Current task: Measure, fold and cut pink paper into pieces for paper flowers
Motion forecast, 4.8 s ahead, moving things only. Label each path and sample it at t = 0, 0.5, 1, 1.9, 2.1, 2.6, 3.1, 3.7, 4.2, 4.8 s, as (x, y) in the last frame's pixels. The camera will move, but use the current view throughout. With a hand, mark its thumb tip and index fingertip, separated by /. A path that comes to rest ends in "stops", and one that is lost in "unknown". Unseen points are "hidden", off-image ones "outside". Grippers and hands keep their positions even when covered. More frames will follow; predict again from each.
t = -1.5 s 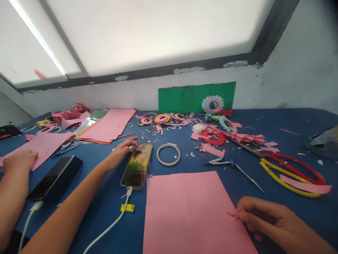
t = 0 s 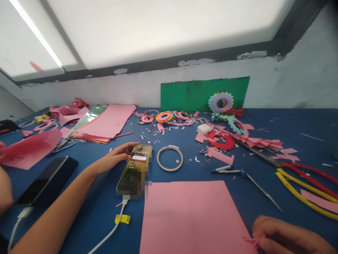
smartphone with white cable: (135, 171) (135, 170) (135, 170) (137, 164) (137, 163) (137, 170) stops
left hand: (132, 155)/(140, 144) (133, 155)/(142, 149) (132, 158)/(139, 145) (148, 164)/(136, 142) (149, 159)/(135, 139) outside/(267, 252) outside outside outside outside

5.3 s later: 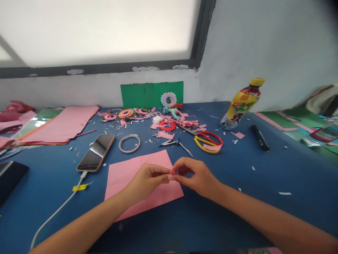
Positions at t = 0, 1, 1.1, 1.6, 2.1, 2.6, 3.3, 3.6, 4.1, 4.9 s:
red paper wreath with pink bow: (167, 125) (167, 125) (167, 125) (167, 125) (167, 125) (167, 125) (170, 124) (171, 120) (169, 148) (161, 156)
small folded pink paper piece: (173, 171) (172, 169) (173, 168) (173, 169) (172, 169) (173, 171) (174, 163) (178, 160) (189, 146) (183, 150)
left hand: (175, 178)/(177, 177) (171, 171)/(170, 172) (171, 171)/(170, 172) (172, 172)/(171, 173) (172, 172)/(170, 174) (173, 173)/(171, 175) (169, 132)/(170, 130) (170, 124)/(170, 125) (159, 138)/(160, 137) (162, 146)/(161, 146)
right hand: (173, 176)/(173, 173) (172, 174)/(171, 171) (173, 172)/(171, 171) (172, 172)/(171, 171) (172, 173)/(171, 172) (173, 173)/(171, 174) (175, 164)/(173, 165) (177, 160)/(175, 161) (190, 148)/(190, 147) (183, 152)/(180, 147)

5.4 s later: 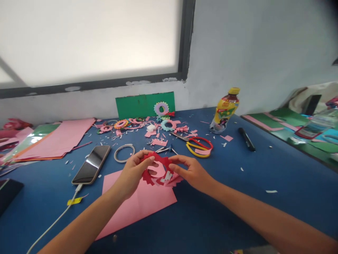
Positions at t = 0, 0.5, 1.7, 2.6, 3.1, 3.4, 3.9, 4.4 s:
red paper wreath with pink bow: (157, 169) (161, 175) (166, 173) (164, 174) (164, 173) (164, 174) (163, 176) (165, 151)
left hand: (156, 157)/(155, 156) (164, 165)/(161, 163) (164, 196)/(172, 198) (164, 196)/(171, 195) (164, 189)/(170, 187) (162, 185)/(168, 182) (163, 179)/(165, 171) (154, 159)/(152, 156)
right hand: (170, 164)/(165, 161) (168, 169)/(163, 165) (180, 183)/(175, 187) (178, 184)/(173, 186) (174, 183)/(170, 182) (172, 181)/(168, 179) (172, 177)/(168, 175) (173, 158)/(174, 154)

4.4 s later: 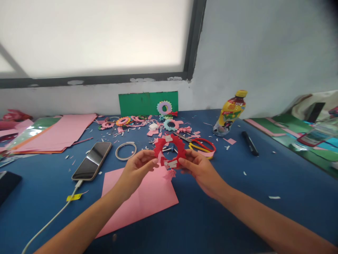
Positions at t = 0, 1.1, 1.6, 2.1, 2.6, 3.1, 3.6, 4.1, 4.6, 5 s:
pink paper sheet: (138, 199) (138, 199) (138, 199) (138, 199) (136, 190) (146, 208) (158, 179) (131, 137) (142, 147) (161, 141)
red and yellow scissors: (193, 143) (193, 143) (193, 143) (193, 143) (193, 145) (192, 144) (198, 140) (194, 139) (208, 147) (206, 154)
red paper wreath with pink bow: (170, 151) (141, 142) (142, 142) (142, 142) (142, 142) (142, 142) hidden hidden hidden hidden
left hand: (158, 159)/(156, 156) (140, 140)/(138, 136) unknown
right hand: (178, 159)/(178, 155) (175, 158)/(175, 158) (175, 158)/(175, 160) (185, 150)/(183, 151) (190, 152)/(187, 149) (195, 148)/(193, 144) (192, 143)/(193, 137) (188, 140)/(187, 143) (203, 154)/(185, 156) (187, 165)/(188, 164)

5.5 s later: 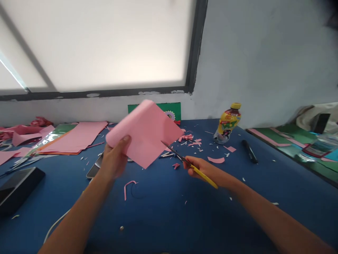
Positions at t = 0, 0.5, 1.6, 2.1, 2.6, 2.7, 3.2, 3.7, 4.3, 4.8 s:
pink paper sheet: (145, 133) (118, 121) (119, 124) (119, 124) (119, 124) (119, 124) (118, 124) (118, 124) (120, 125) (121, 125)
red and yellow scissors: (189, 164) (183, 174) (180, 179) stops
left hand: (131, 135)/(130, 130) (122, 135)/(120, 133) (130, 142)/(127, 144) unknown
right hand: (183, 170)/(186, 170) (179, 187)/(184, 183) (177, 191)/(179, 188) (176, 190)/(177, 189) (177, 188)/(178, 188) (177, 188)/(178, 188) (174, 186)/(181, 188) (173, 188)/(182, 190) (177, 188)/(180, 191) (177, 192)/(182, 189)

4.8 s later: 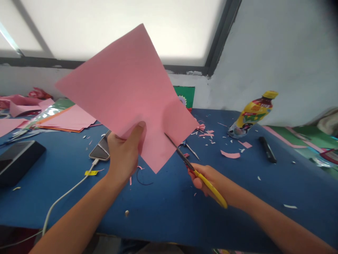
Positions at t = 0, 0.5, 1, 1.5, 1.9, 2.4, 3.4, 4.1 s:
pink paper sheet: (133, 97) (134, 98) (138, 96) (151, 111) (152, 114) (151, 114) (153, 115) (157, 123)
red and yellow scissors: (192, 169) (193, 171) (193, 171) (193, 171) (193, 171) (192, 171) (193, 169) (196, 160)
left hand: (144, 124)/(141, 121) (145, 124)/(142, 123) (147, 125)/(145, 126) (154, 130)/(153, 130) (155, 131)/(155, 131) (154, 131)/(153, 128) (153, 130)/(154, 129) (146, 129)/(145, 130)
right hand: (189, 184)/(194, 182) (184, 183)/(194, 182) (185, 182)/(189, 180) (183, 181)/(186, 180) (184, 178)/(186, 180) (188, 181)/(190, 182) (188, 181)/(192, 181) (194, 170)/(194, 169)

